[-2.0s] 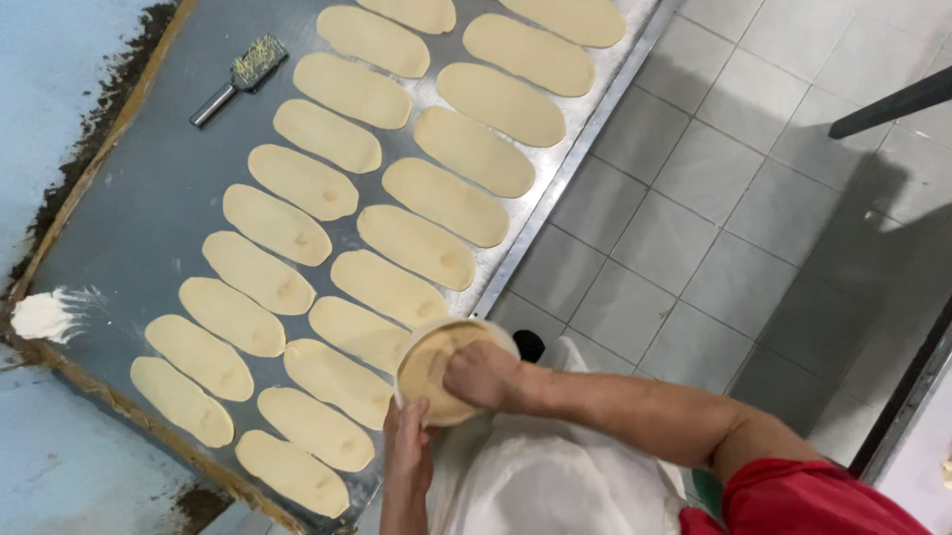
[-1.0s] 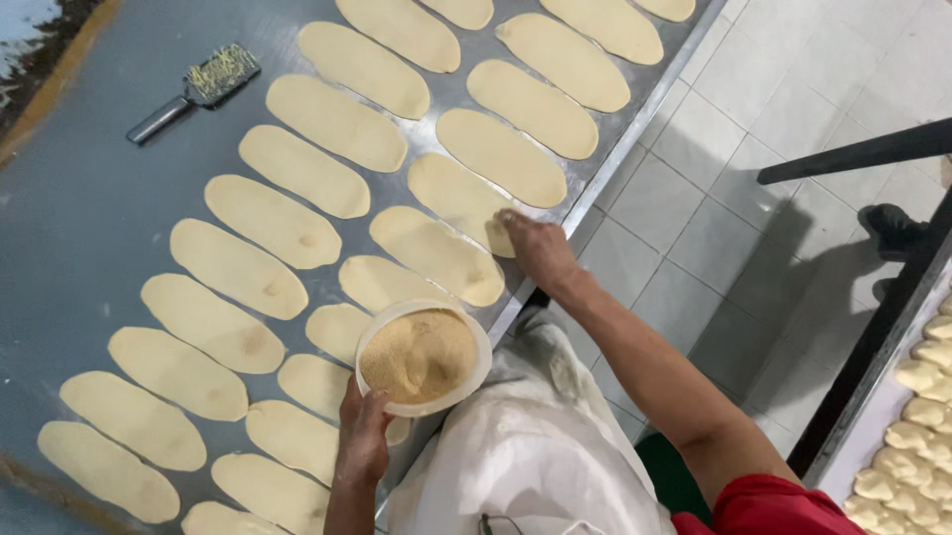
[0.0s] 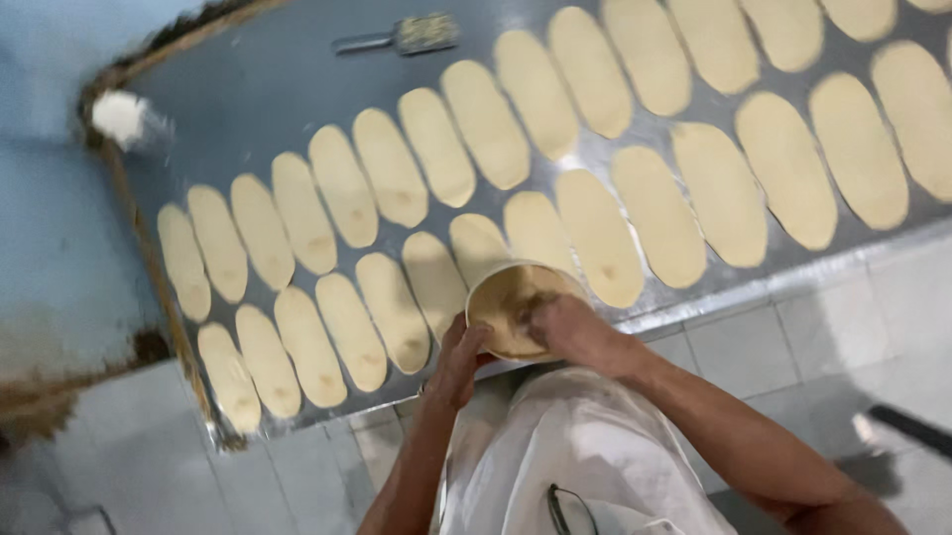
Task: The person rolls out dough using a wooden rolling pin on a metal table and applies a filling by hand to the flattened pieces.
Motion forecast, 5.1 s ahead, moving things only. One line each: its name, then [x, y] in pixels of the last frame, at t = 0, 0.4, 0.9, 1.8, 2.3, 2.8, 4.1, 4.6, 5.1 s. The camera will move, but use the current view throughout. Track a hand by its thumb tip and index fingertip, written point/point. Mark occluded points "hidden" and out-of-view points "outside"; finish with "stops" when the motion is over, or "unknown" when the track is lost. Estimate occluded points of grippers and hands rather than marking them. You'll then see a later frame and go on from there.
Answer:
white plastic bowl of tan filling: [524, 311] [468, 311] [465, 306] [586, 242] [639, 218] [630, 199] [829, 104] [833, 105] [912, 56]
left hand: [485, 329]/[487, 308] [427, 332]/[430, 309] [423, 330]/[424, 304] [549, 262]/[543, 251] [608, 239]/[594, 228] [601, 225]/[587, 211] [806, 119]/[758, 119] [820, 128]/[766, 128] [902, 68]/[839, 71]
right hand: [531, 333]/[525, 327] [476, 198]/[467, 188] [524, 191]/[509, 171] [594, 265]/[586, 265] [677, 117]/[662, 96] [741, 48]/[731, 29] outside outside outside/[939, 68]

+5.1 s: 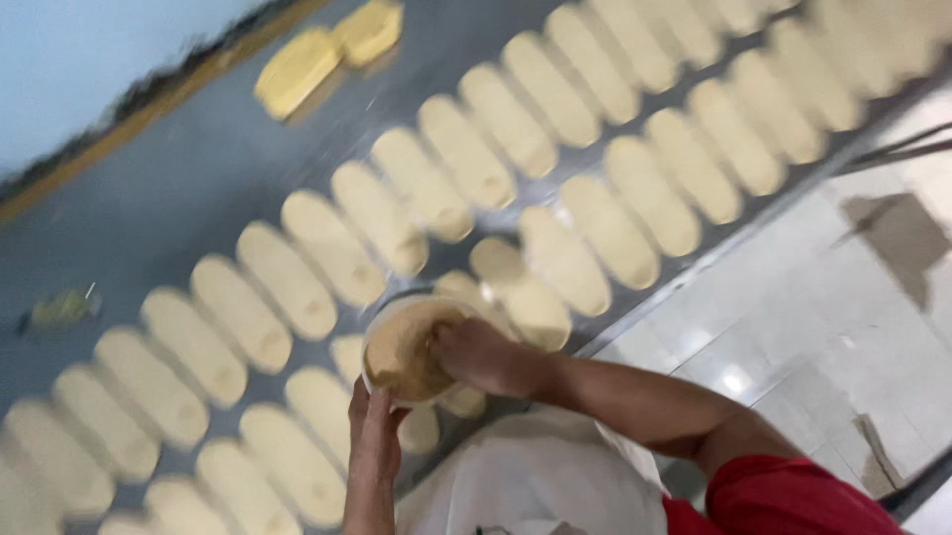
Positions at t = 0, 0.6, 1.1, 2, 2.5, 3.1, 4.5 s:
white plastic bowl of tan filling: [419, 348] [488, 312] [509, 295] [570, 345] outside outside [480, 485]
left hand: [388, 379]/[380, 356] [456, 342]/[443, 325] [485, 329]/[466, 319] [542, 384]/[519, 358] outside outside [448, 532]/[438, 497]
right hand: [454, 364]/[444, 352] [541, 174]/[533, 172] [581, 143]/[576, 137] [586, 354]/[577, 350] [375, 531]/[378, 518] [409, 439]/[392, 430] [548, 378]/[529, 365]

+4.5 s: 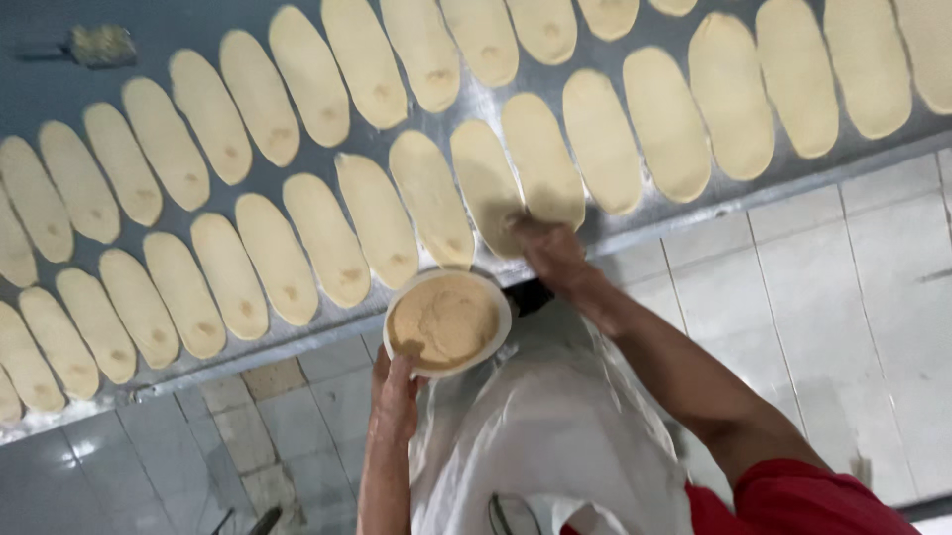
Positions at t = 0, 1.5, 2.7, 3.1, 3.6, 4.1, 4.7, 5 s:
white plastic bowl of tan filling: [448, 322] [691, 167] [905, 95] [934, 77] [915, 72] [932, 72] outside outside
left hand: [409, 351]/[408, 331] [664, 179]/[633, 173] [894, 91]/[842, 78] [923, 74]/[864, 66] [916, 78]/[855, 76] [937, 73]/[870, 77] outside outside
right hand: [531, 235]/[513, 219] [786, 90]/[772, 77] [877, 148]/[865, 136] outside outside outside outside outside

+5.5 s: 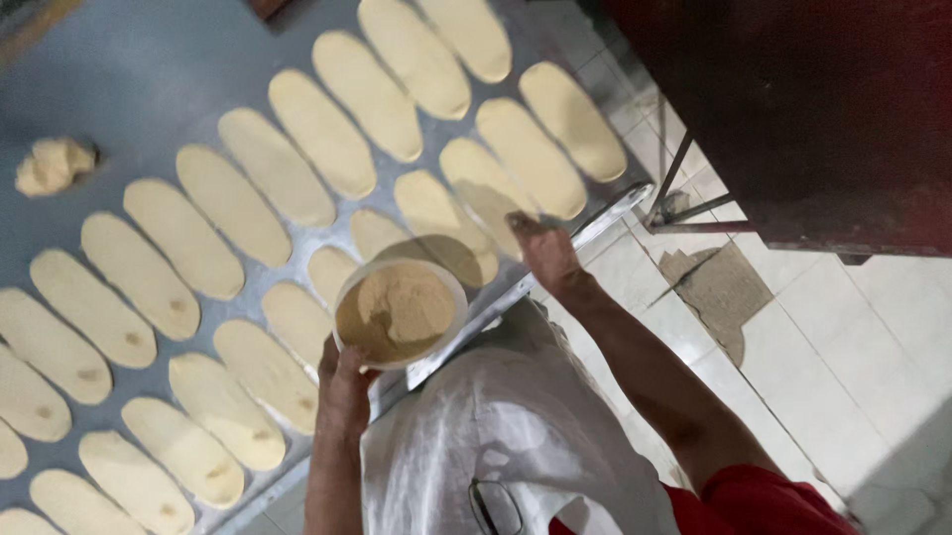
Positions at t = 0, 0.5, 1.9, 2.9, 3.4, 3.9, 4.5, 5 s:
white plastic bowl of tan filling: [400, 312] [427, 307] [444, 302] [471, 256] [396, 303] [387, 303] [367, 327] [365, 318]
left hand: [356, 345]/[353, 316] [388, 342]/[383, 316] [408, 332]/[395, 317] [433, 287]/[420, 267] [369, 347]/[359, 330] [361, 350]/[348, 334] [330, 367]/[326, 348] [324, 360]/[317, 343]
right hand: [530, 235]/[515, 215] [517, 244]/[507, 231] [538, 86]/[530, 77] [494, 270]/[483, 265] [493, 71]/[481, 66] [421, 112]/[410, 109] [385, 330]/[389, 328] [388, 246]/[384, 241]

